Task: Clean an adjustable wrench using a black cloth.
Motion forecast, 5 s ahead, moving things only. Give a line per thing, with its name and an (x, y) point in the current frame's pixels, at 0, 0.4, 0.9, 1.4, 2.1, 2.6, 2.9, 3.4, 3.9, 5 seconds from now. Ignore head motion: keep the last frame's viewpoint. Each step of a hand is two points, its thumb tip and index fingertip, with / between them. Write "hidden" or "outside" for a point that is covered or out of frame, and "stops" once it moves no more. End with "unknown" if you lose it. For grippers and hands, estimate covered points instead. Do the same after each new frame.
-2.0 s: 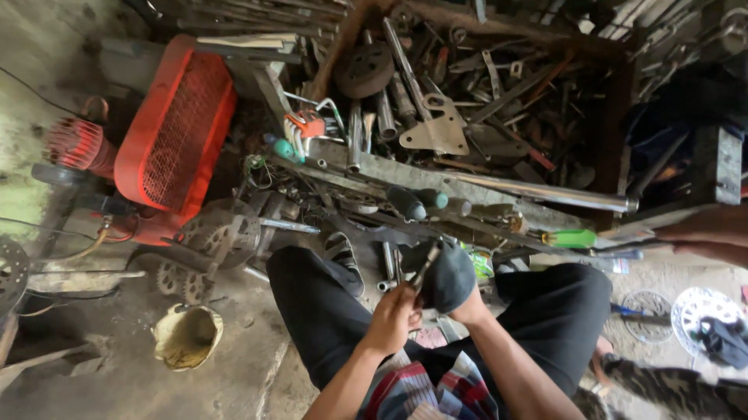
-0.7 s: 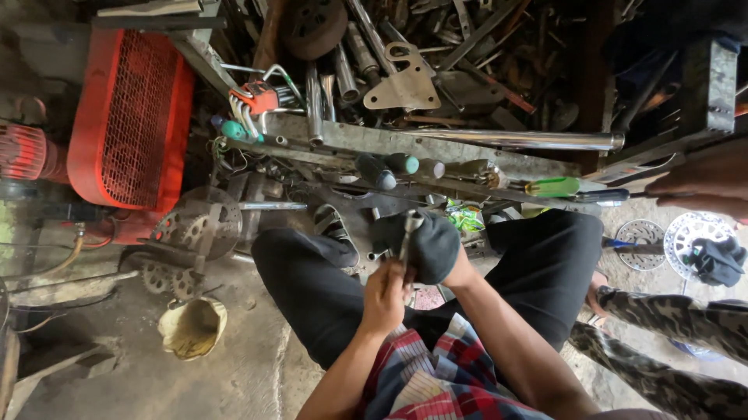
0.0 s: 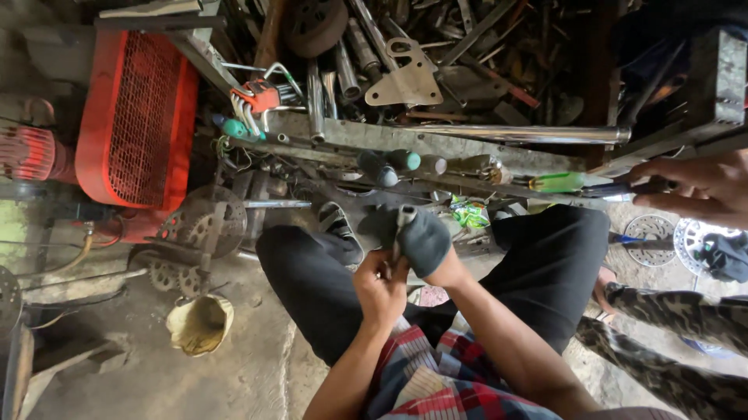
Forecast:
black cloth: (421, 239) (414, 254) (396, 254) (396, 262) (388, 237) (403, 238) (402, 242) (429, 224) (429, 169) (409, 135)
steel socket wrench: (399, 239) (374, 247) (348, 248) (344, 242) (364, 241) (372, 261) (367, 265) (381, 248) (326, 164) (364, 156)
left hand: (404, 259)/(394, 260) (383, 255)/(379, 227) (351, 240)/(353, 229) (336, 235)/(347, 221) (371, 266)/(367, 249) (376, 264)/(371, 257) (375, 270)/(370, 268) (405, 258)/(390, 230) (357, 170)/(344, 169) (357, 160)/(374, 128)
right hand: (406, 233)/(401, 230) (403, 269)/(392, 262) (389, 275)/(387, 270) (379, 280)/(372, 265) (378, 246)/(377, 240) (407, 227)/(396, 228) (399, 249)/(392, 247) (409, 250)/(410, 231) (439, 182)/(505, 127) (378, 196)/(378, 174)

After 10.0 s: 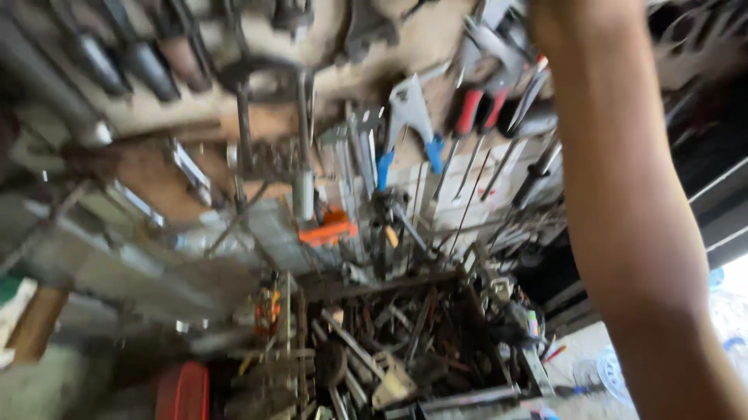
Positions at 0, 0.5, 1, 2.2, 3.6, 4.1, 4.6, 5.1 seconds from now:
silver adjustable wrench: (497, 37) (511, 349) outside outside outside outside outside outside
right hand: outside (504, 384)/(496, 364) outside outside outside outside outside outside

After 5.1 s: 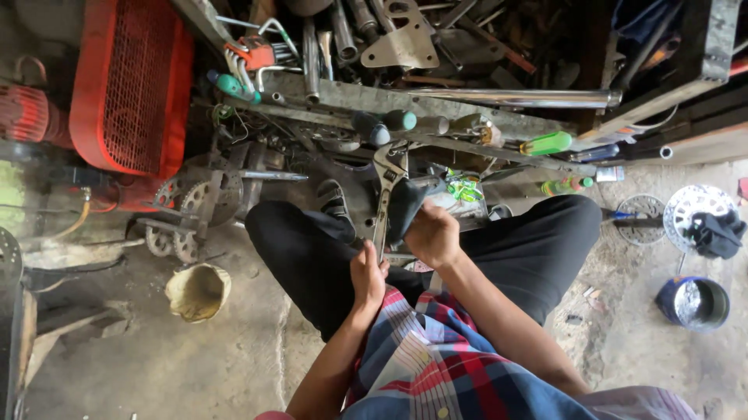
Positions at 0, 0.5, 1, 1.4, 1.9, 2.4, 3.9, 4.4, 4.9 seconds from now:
black cloth: (404, 210) (405, 218) (409, 215) (415, 209) (403, 211) (403, 207) (396, 210) (396, 215) (382, 222)
silver adjustable wrench: (383, 207) (403, 206) (414, 197) (419, 202) (419, 202) (426, 210) (413, 207) (406, 202) (380, 214)
left hand: (365, 242)/(384, 254) (391, 240)/(397, 257) (399, 232)/(402, 247) (399, 231)/(402, 245) (406, 236)/(408, 246) (407, 232)/(420, 247) (391, 236)/(409, 261) (381, 236)/(395, 248) (371, 207)/(371, 210)
right hand: (430, 201)/(411, 193) (406, 213)/(404, 213) (419, 205)/(412, 217) (430, 191)/(423, 197) (425, 197)/(416, 203) (434, 196)/(426, 199) (413, 213)/(403, 219) (416, 212)/(410, 216) (393, 225)/(391, 228)

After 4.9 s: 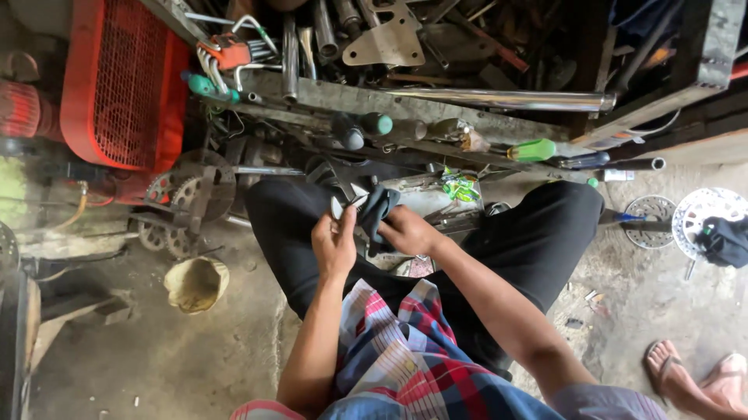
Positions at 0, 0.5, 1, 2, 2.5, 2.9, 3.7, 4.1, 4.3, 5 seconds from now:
black cloth: (375, 215) (385, 234) (381, 225) (377, 221) (384, 217) (388, 211) (388, 212) (392, 223) (388, 222) (412, 238)
silver adjustable wrench: (361, 213) (353, 215) (350, 211) (285, 219) (301, 217) (306, 223) (301, 222) (303, 217) (298, 220) (323, 222)
left hand: (350, 208)/(352, 210) (321, 205)/(325, 219) (319, 200)/(324, 210) (263, 215)/(293, 217) (282, 217)/(309, 216) (304, 225)/(323, 219) (292, 221)/(315, 217) (290, 216)/(316, 218) (288, 219)/(314, 220) (317, 227)/(342, 237)
right hand: (375, 225)/(374, 228) (386, 240)/(381, 244) (389, 229)/(389, 233) (377, 235)/(373, 235) (378, 228)/(375, 225) (380, 222)/(378, 229) (383, 223)/(381, 230) (386, 234)/(386, 237) (390, 235)/(388, 234) (416, 235)/(411, 239)

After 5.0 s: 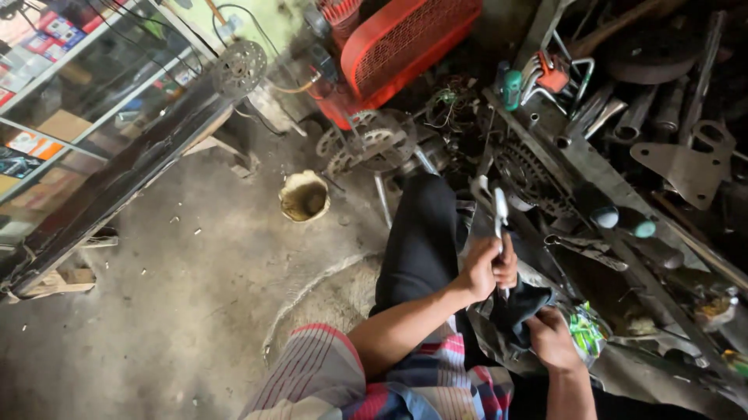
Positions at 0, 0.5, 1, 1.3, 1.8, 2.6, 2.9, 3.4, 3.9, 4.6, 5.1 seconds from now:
black cloth: (519, 313) (538, 303) (540, 314) (528, 317) (529, 308) (531, 311) (519, 317) (516, 308) (522, 309) (526, 300) (536, 295)
silver adjustable wrench: (500, 237) (488, 226) (490, 235) (521, 241) (513, 245) (503, 243) (493, 247) (503, 241) (503, 243) (494, 234) (487, 231)
left hand: (494, 236)/(500, 260) (481, 214)/(495, 245) (481, 218)/(494, 247) (522, 243)/(518, 266) (520, 246)/(511, 265) (497, 215)/(511, 233) (491, 212)/(503, 233) (488, 196)/(505, 223) (484, 191)/(503, 213) (481, 191)/(496, 212) (470, 188)/(488, 207)
right hand: (525, 315)/(517, 313) (533, 322)/(529, 323) (538, 329)/(530, 325) (535, 321)/(526, 314) (539, 304)/(530, 300) (540, 314)/(531, 312) (529, 318)/(528, 323) (518, 314)/(507, 307) (519, 322)/(520, 305) (528, 301)/(521, 295) (540, 304)/(536, 292)

